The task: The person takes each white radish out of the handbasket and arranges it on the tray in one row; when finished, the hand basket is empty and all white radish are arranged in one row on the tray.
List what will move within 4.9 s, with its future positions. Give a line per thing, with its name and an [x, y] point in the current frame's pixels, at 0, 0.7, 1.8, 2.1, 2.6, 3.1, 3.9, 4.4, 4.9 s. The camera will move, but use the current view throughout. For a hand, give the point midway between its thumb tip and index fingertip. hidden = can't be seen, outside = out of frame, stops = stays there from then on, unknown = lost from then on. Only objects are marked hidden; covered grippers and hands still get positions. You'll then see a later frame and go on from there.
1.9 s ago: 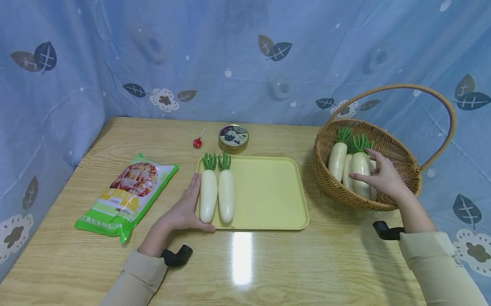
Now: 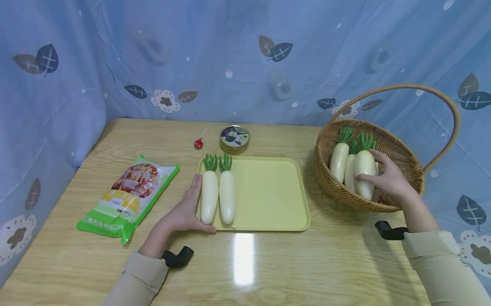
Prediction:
white radish with green top: [365, 171] [370, 166] [368, 163] [363, 168] [351, 176] [339, 179] [317, 182] [302, 187] [287, 189]
right hand: [367, 161] [373, 153] [374, 149] [368, 154] [354, 163] [344, 166] [320, 169] [304, 173] [288, 178]

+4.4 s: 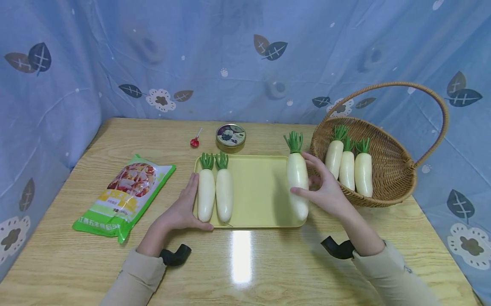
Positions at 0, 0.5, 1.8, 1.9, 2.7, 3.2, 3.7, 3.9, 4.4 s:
white radish with green top: [298, 184] [283, 186] [256, 193] [254, 194] [244, 197] stops
right hand: [299, 170] [283, 175] [256, 184] [254, 185] [243, 188] stops

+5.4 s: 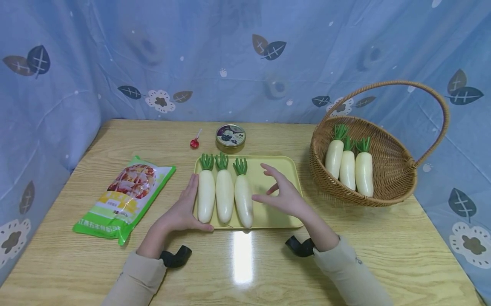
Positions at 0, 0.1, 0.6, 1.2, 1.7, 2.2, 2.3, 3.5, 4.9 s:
right hand: [258, 180] [259, 180] [277, 178] [302, 173] [320, 168] [337, 166] [340, 165] [360, 159] [365, 158]

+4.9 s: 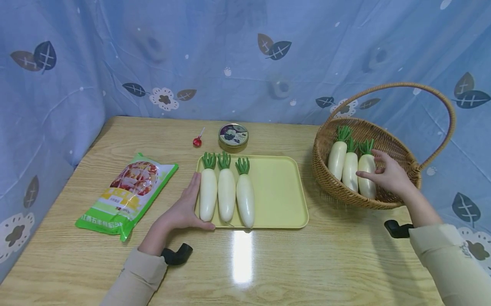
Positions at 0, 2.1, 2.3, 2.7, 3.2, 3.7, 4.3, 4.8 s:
white radish with green top: [367, 173] [366, 171] [366, 170] [368, 165] [371, 159] [367, 162] [363, 168] [353, 173]
right hand: [368, 160] [369, 163] [370, 161] [372, 153] [375, 147] [372, 148] [368, 153] [355, 160]

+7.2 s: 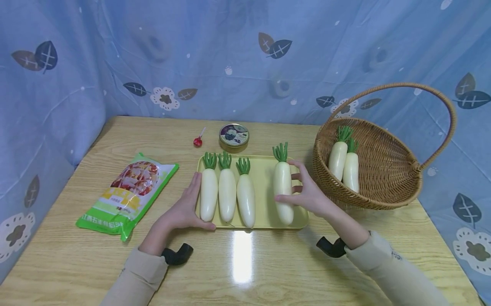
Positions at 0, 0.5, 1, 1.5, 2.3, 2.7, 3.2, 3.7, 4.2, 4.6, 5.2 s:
white radish with green top: [283, 190] [271, 194] [263, 196] stops
right hand: [283, 180] [269, 185] [262, 187] [260, 187] [260, 187] [262, 185] [265, 183] [271, 180] [279, 177] [290, 171] [318, 155]

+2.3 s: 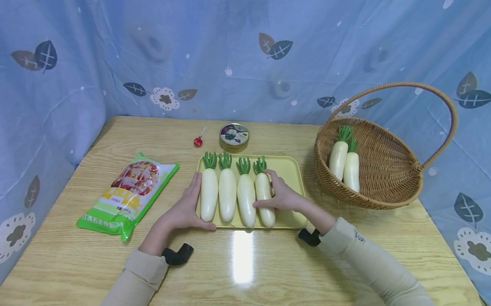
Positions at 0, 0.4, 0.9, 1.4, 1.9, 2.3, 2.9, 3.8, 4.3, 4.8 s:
right hand: [260, 187] [262, 185] [265, 183] [272, 180] [279, 177] [291, 171] [319, 155] [353, 145] [368, 143] [384, 140]

